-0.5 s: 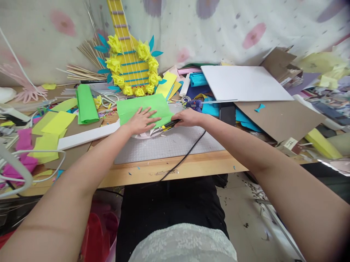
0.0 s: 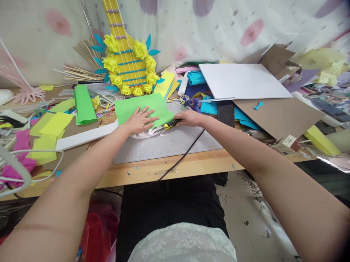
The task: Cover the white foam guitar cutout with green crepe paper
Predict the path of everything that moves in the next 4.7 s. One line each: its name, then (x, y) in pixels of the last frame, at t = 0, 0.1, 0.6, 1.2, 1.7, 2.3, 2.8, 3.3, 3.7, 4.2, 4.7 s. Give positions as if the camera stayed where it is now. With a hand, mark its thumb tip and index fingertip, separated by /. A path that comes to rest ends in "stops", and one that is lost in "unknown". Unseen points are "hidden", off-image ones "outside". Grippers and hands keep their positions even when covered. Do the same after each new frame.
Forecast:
yellow and black utility knife: (170, 124) (167, 127) (166, 127) (166, 126) (169, 124) (180, 107) (173, 122) (164, 123) (158, 125) (156, 123) (162, 121)
right hand: (176, 126)/(172, 122) (174, 127)/(170, 123) (174, 127)/(171, 124) (173, 125)/(170, 123) (178, 122)/(175, 120) (181, 114)/(181, 111) (175, 125)/(175, 121) (168, 125)/(170, 120) (161, 126)/(163, 120) (159, 125)/(161, 119) (165, 122)/(166, 117)

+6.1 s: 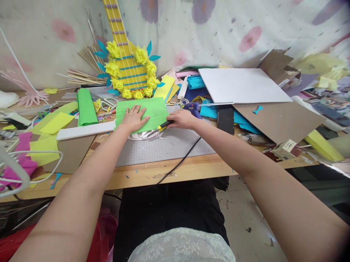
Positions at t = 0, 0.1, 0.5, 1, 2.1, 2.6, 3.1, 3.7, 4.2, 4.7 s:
yellow and black utility knife: (164, 126) (161, 127) (170, 123) (186, 109) (180, 117) (182, 126) stops
small white foam piece: hidden hidden hidden hidden (162, 137) (163, 138) (163, 121) stops
right hand: (167, 127)/(169, 123) (165, 128)/(168, 124) (171, 125)/(173, 122) (186, 114)/(188, 108) (179, 123)/(178, 115) (164, 138)/(164, 136) (164, 120)/(164, 121) (162, 122)/(162, 121) (164, 122)/(161, 123) (164, 120)/(165, 119)

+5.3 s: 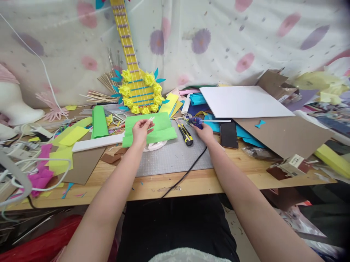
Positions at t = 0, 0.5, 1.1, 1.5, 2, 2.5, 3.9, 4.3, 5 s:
blue-purple hot glue gun: (197, 122) (188, 123) (179, 126) (179, 126) (177, 125) (176, 125) (201, 122) (200, 128) (199, 127)
small white foam piece: (151, 120) (160, 129) (159, 129) (158, 129) (158, 128) (158, 129) (159, 131) (131, 109) hidden
left hand: (151, 120)/(149, 121) (159, 130)/(158, 130) (158, 129)/(158, 129) (158, 129)/(157, 129) (157, 128)/(155, 129) (157, 127)/(154, 128) (157, 131)/(156, 130) (128, 110)/(126, 112) (142, 150)/(144, 151)
right hand: (192, 127)/(196, 127) (183, 127)/(185, 130) (173, 129)/(179, 134) (172, 129)/(180, 134) (171, 129)/(179, 134) (171, 129)/(177, 133) (192, 125)/(195, 129) (195, 129)/(199, 130) (195, 130)/(200, 130)

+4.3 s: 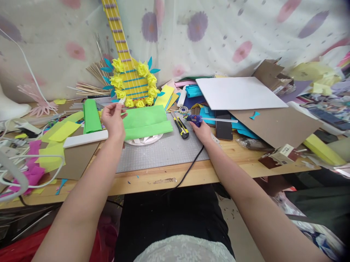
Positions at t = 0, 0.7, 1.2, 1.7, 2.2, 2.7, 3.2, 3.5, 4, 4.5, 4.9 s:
white foam guitar cutout: (108, 135) (108, 135) (116, 133) (119, 130) (120, 130) (120, 130) (120, 130) (120, 129) (118, 130) (115, 132) (110, 134)
left hand: (119, 103)/(117, 104) (137, 144)/(139, 145) (141, 141)/(142, 143) (144, 136)/(145, 139) (145, 137)/(147, 139) (145, 136)/(146, 137) (145, 132)/(144, 131) (145, 134)/(138, 115) (144, 134)/(137, 119) (136, 118)/(137, 119) (129, 114)/(130, 124)

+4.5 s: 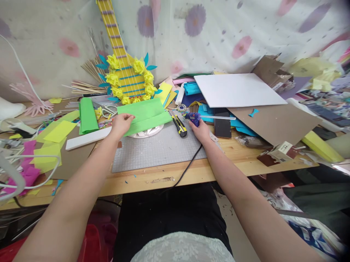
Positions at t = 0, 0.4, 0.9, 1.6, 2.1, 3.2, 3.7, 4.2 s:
green crepe paper sheet: (143, 116) (143, 117) (143, 117) (142, 109) (130, 97) (134, 110) (139, 114) (148, 81)
white foam guitar cutout: (111, 132) (106, 133) (116, 130) (113, 124) (101, 118) (109, 114) (112, 113) (121, 68)
left hand: (133, 117)/(134, 118) (126, 113)/(127, 123) (114, 136)/(113, 124) (113, 128)/(109, 116) (99, 119)/(96, 114) (105, 119)/(100, 109) (109, 117)/(105, 108) (113, 83)/(105, 61)
right hand: (189, 122)/(193, 122) (190, 122)/(193, 122) (190, 121)/(194, 121) (190, 122)/(194, 121) (191, 125)/(199, 125) (142, 111)/(146, 104) (149, 129)/(147, 117) (157, 104)/(158, 97)

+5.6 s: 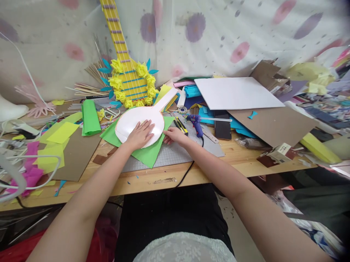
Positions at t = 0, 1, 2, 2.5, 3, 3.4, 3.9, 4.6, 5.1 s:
green crepe paper sheet: (141, 142) (142, 139) (128, 138) stops
white foam guitar cutout: (156, 110) (156, 108) (154, 117) stops
blue-purple hot glue gun: (195, 122) (195, 122) (195, 122) (195, 122) (201, 119) (181, 119) (176, 121) (171, 123) (171, 122)
left hand: (153, 134)/(154, 125) (153, 135)/(156, 127) (149, 127)/(149, 121) (144, 124)/(146, 119) (136, 130)/(138, 126) (135, 129)/(137, 125) (127, 127)/(127, 122) stops

